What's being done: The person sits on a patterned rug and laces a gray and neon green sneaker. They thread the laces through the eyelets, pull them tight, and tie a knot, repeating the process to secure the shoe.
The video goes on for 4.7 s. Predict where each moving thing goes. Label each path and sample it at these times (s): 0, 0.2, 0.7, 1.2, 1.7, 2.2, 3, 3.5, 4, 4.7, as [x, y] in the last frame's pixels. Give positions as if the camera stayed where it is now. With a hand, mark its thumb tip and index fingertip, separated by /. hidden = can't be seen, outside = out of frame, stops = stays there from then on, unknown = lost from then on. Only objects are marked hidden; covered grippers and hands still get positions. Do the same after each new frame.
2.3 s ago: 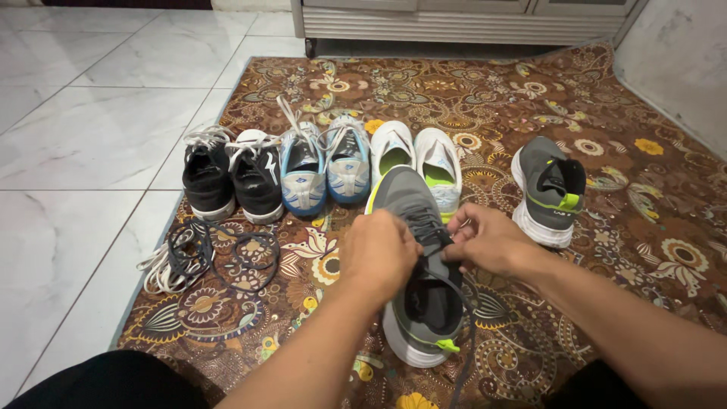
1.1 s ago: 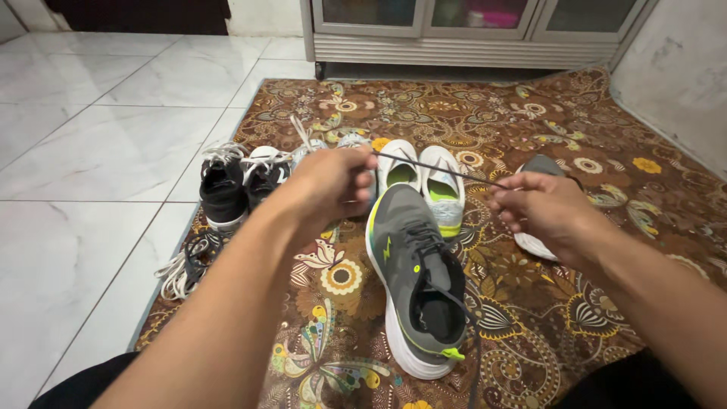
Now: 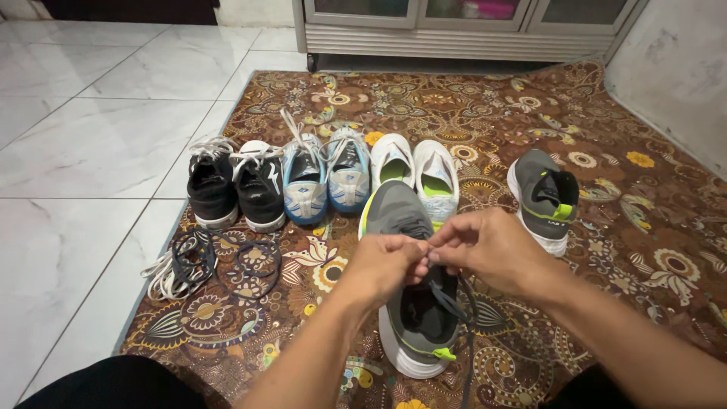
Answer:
dark gray shoelace: [435, 267] [427, 247] [407, 263] [406, 256] [350, 257] [414, 245] [414, 257] [438, 200] [424, 156] [411, 244]
left hand: [424, 247]/[429, 255] [418, 277]/[391, 260] [397, 271]/[389, 273] [395, 264]/[393, 270] [275, 231]/[276, 227] [404, 269]/[396, 258] [373, 261]/[372, 266] [437, 184]/[441, 181] [375, 167]/[369, 205] [414, 212]/[411, 223]
right hand: [436, 253]/[434, 252] [432, 242]/[434, 242] [412, 273]/[414, 268] [413, 270]/[414, 265] [429, 273]/[437, 231] [442, 272]/[452, 256] [435, 300]/[434, 279] [460, 122]/[477, 163] [487, 95]/[502, 125] [437, 240]/[446, 239]

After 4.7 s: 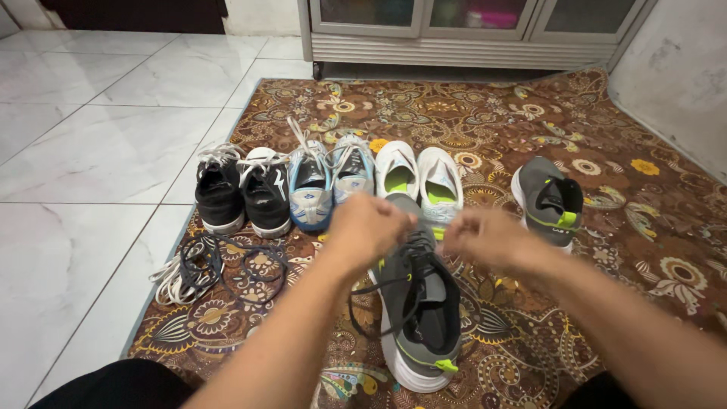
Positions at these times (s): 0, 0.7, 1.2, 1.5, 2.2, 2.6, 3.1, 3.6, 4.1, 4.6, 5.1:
gray and neon green sneaker: [416, 291] [416, 311] [414, 313] [414, 312] [415, 310] [412, 312] [411, 309] [409, 308] [400, 309] [401, 310] [406, 311]
dark gray shoelace: [413, 250] [431, 272] [440, 271] [434, 271] [432, 267] [437, 272] [415, 274] [413, 271] [412, 273] [399, 272] [399, 272]
left hand: [417, 218]/[414, 229] [428, 280]/[422, 281] [434, 272]/[431, 266] [418, 265]/[417, 266] [432, 272]/[425, 276] [430, 277]/[425, 281] [393, 302]/[380, 253] [403, 290]/[380, 286] [374, 282]/[365, 287] [414, 301]/[372, 293] [383, 300]/[365, 283]
right hand: [440, 246]/[448, 244] [449, 286]/[449, 285] [445, 286]/[447, 283] [447, 286]/[448, 282] [448, 284]/[447, 282] [449, 276]/[445, 282] [548, 206]/[531, 203] [453, 281]/[437, 264] [517, 242]/[512, 248] [421, 295]/[432, 287] [435, 302]/[446, 282]

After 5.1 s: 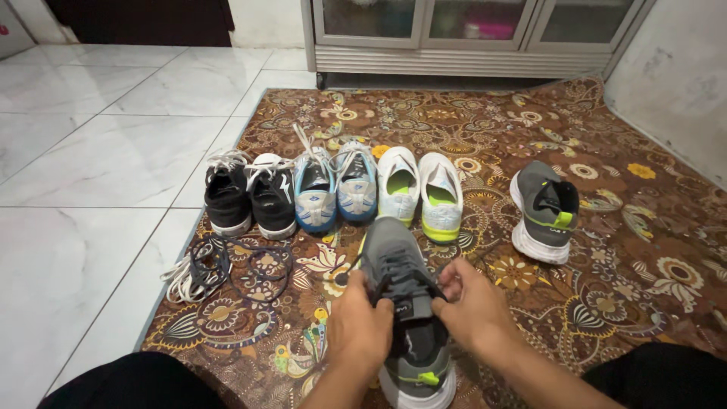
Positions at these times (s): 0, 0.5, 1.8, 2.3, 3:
gray and neon green sneaker: [408, 311] [418, 238] [416, 286] stops
dark gray shoelace: [401, 273] [415, 216] [419, 240] [433, 217] [427, 215]
left hand: [386, 301]/[368, 285] [391, 261]/[374, 249] [400, 235]/[400, 246] [431, 209]/[434, 220] [427, 195]/[435, 205]
right hand: [436, 303]/[447, 283] [446, 268]/[465, 247] [456, 217]/[448, 222] [441, 215]/[446, 234] [437, 207]/[425, 207]

